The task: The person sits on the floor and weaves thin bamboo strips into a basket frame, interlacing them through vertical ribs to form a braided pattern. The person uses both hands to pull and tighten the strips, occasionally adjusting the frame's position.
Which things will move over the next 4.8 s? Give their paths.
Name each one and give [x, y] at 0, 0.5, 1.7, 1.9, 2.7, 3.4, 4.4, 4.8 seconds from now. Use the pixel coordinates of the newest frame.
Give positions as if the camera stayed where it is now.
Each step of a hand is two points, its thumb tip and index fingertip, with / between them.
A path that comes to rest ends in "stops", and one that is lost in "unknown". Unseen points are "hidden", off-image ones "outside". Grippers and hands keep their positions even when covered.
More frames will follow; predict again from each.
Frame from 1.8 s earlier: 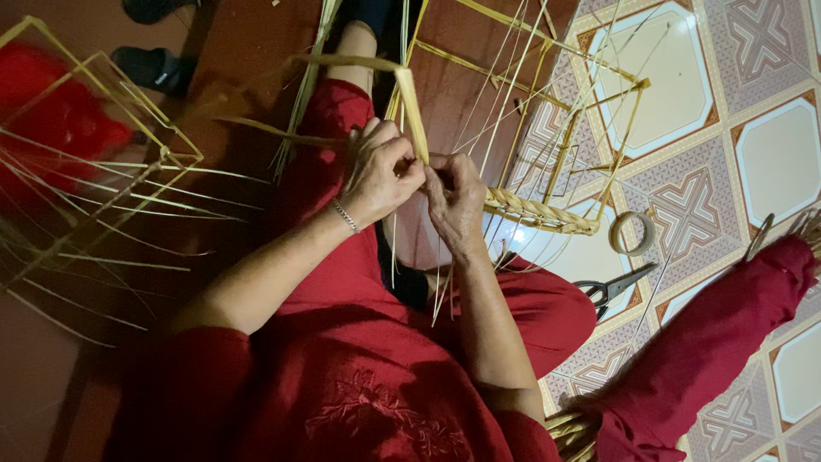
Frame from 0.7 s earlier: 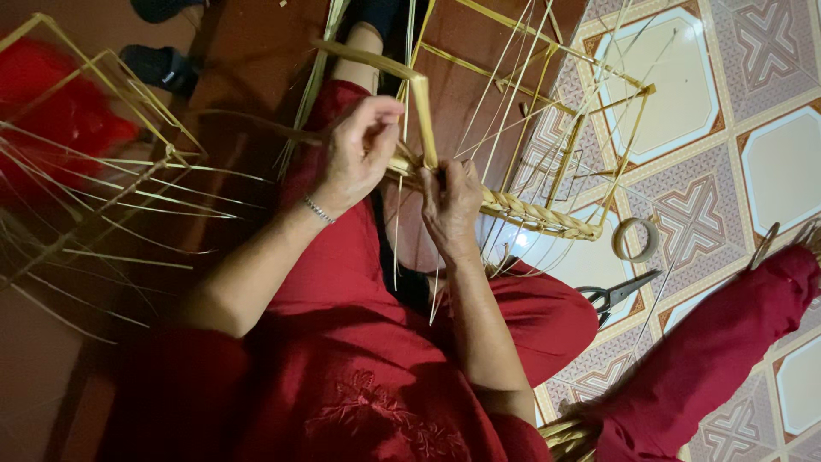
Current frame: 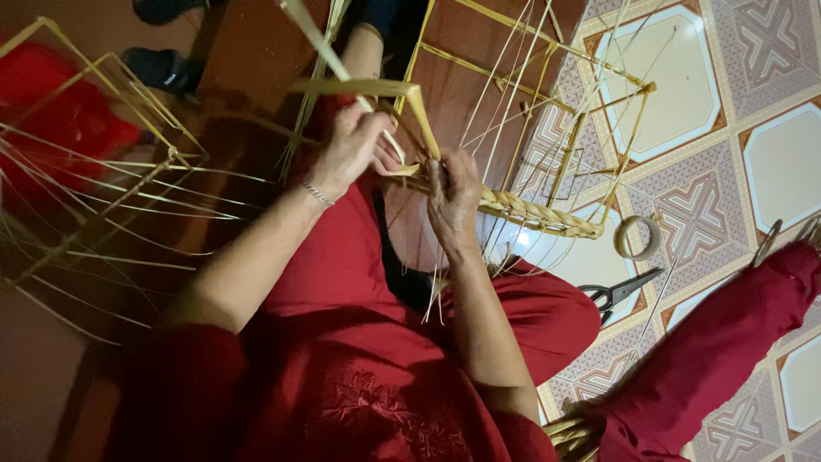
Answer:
basket frame with braided edge: [523, 122] [520, 122] [517, 111] [519, 119] [512, 121] [510, 118] [500, 110] [504, 112]
flat yellow weaving strip: [408, 90] [300, 92] [309, 145] [317, 133] [348, 48] [404, 61] [392, 87] [378, 94]
flat tan weaving strip: [331, 58] [318, 130] hidden hidden [278, 125] [314, 156] stops
left hand: [387, 120]/[391, 130] [420, 149]/[414, 156] [379, 175]/[377, 155] [366, 184]/[365, 167] [389, 139]/[387, 133] [398, 120]/[407, 91] [323, 100]/[324, 104] [331, 106]/[327, 96]
right hand: [433, 160]/[434, 154] [420, 162]/[419, 156] [417, 148]/[455, 132] [410, 155]/[415, 141] [407, 150]/[420, 135] [386, 150]/[395, 146] [604, 197]/[599, 195] [613, 201]/[589, 200]

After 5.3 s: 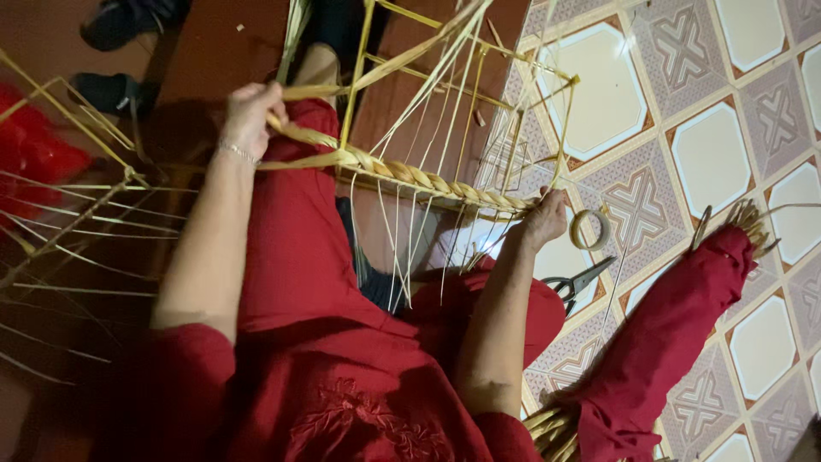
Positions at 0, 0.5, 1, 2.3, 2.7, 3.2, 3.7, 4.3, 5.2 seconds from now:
basket frame with braided edge: [452, 109] [454, 96] [456, 95] [461, 144] [448, 154] [439, 142] [445, 137] [444, 138] [436, 137]
flat yellow weaving strip: [327, 91] [178, 82] [176, 85] [227, 137] [203, 158] [199, 137] [203, 128] [217, 46] [390, 108]
flat tan weaving strip: [295, 164] [295, 164] [295, 164] [295, 164] [295, 164] [295, 164] [295, 164] [295, 164] [248, 152]
left hand: [285, 69]/[287, 86] [188, 69]/[209, 72] [28, 34]/[58, 14] [354, 166]/[340, 156] [328, 177]/[314, 175] [298, 145]/[313, 159] [295, 148]/[306, 156] [308, 73]/[308, 77] [328, 171]/[320, 161]
right hand: [566, 185]/[549, 184] [564, 172]/[544, 173] [560, 163]/[539, 165] [464, 253]/[455, 249] [455, 265]/[446, 253] [434, 240]/[441, 235] [355, 164]/[362, 158] [345, 166]/[357, 152] [392, 146]/[376, 149]

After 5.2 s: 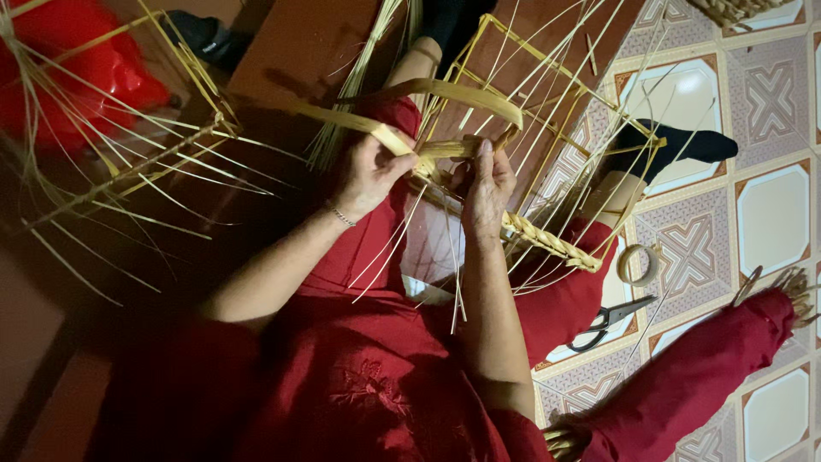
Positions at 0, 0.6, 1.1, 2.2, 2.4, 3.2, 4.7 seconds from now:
flat yellow weaving strip: [494, 105] [499, 124] [350, 113] [362, 85] [376, 77] [377, 78] [480, 65]
flat tan weaving strip: [353, 122] [344, 125] hidden [462, 132] [455, 144] [635, 314] [553, 297]
left hand: [415, 154]/[409, 144] [399, 147]/[395, 143] [414, 136]/[415, 148] [429, 147]/[430, 156] [431, 149]/[425, 162] [429, 152]/[422, 127] [430, 160]/[436, 138]
right hand: [487, 143]/[467, 143] [492, 151]/[476, 149] [419, 146]/[413, 136] [483, 162]/[486, 149] [464, 170]/[458, 166] [620, 296]/[616, 295] [470, 141]/[470, 145]

